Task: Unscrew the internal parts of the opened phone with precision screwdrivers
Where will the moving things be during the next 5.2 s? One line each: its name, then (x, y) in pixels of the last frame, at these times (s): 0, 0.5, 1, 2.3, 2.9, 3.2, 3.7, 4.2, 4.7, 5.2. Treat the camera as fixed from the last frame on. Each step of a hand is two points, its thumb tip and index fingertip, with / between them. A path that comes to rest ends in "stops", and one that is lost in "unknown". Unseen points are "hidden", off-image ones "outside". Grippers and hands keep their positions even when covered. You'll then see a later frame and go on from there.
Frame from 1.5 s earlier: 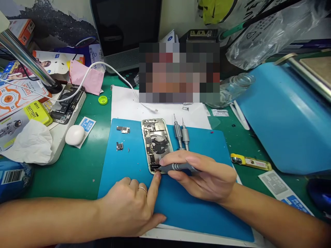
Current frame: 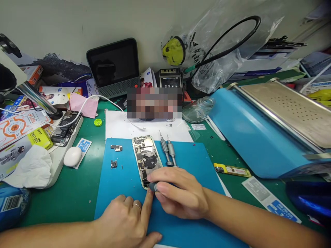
gray precision screwdriver: (156, 187) (157, 187) (158, 184) (159, 186) (158, 185) (159, 186) (159, 186) (160, 185) (160, 185) (161, 182)
right hand: (160, 191)/(156, 190) (157, 193)/(156, 187) (158, 188)/(157, 185) (159, 191)/(157, 183) (156, 191)/(156, 184) (158, 192)/(156, 183) (158, 190)/(156, 184) (159, 190)/(157, 182) (160, 189)/(158, 179) (160, 185)/(159, 171)

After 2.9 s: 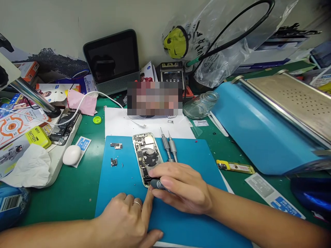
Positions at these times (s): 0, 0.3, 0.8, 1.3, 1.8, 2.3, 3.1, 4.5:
gray precision screwdriver: (160, 184) (160, 185) (161, 185) (161, 184) (161, 184) (163, 181) (165, 175) (171, 169)
left hand: (161, 232)/(150, 195) (161, 233)/(150, 195) (160, 233)/(150, 196) (160, 233)/(150, 197) (159, 233)/(150, 195) (160, 233)/(151, 191) (162, 233)/(154, 189) (125, 173)/(116, 179)
right hand: (158, 190)/(157, 183) (159, 191)/(158, 182) (159, 189)/(158, 183) (160, 189)/(158, 182) (161, 188)/(159, 178) (161, 184)/(160, 170) (161, 179)/(169, 161) (168, 172)/(179, 156)

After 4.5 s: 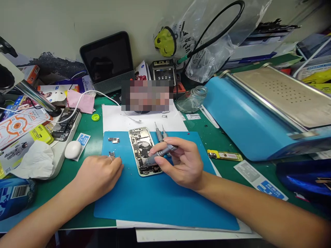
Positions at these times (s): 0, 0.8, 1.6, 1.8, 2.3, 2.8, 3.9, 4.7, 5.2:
gray precision screwdriver: (159, 155) (159, 154) (160, 155) (159, 157) (159, 157) (159, 157) (156, 161) (155, 158) (157, 159)
left hand: (121, 164)/(114, 169) (120, 167)/(114, 173) (121, 168)/(115, 174) (121, 168)/(114, 174) (121, 168)/(114, 175) (132, 181)/(123, 188) (148, 201)/(150, 180) (149, 202)/(147, 175) (149, 202)/(147, 175)
right hand: (158, 158)/(164, 142) (156, 159)/(162, 141) (156, 159)/(162, 143) (155, 163)/(160, 148) (155, 163)/(160, 147) (156, 163)/(161, 148) (153, 168)/(159, 154) (153, 164)/(153, 151) (154, 163)/(154, 151)

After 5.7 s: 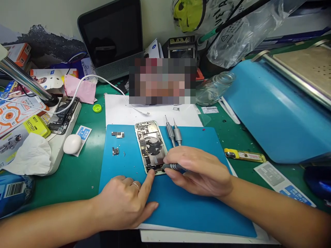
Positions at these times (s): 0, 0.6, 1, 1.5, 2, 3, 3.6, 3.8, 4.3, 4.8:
gray precision screwdriver: (174, 167) (174, 166) (175, 166) (180, 163) (164, 172) (162, 174) stops
right hand: (169, 167)/(172, 160) (168, 169)/(170, 162) (169, 168)/(173, 162) (180, 164)/(177, 160) (156, 170)/(154, 165) (158, 167)/(159, 167) (159, 166)/(162, 169) (159, 167)/(160, 168) (159, 167)/(157, 166) (159, 165)/(156, 166)

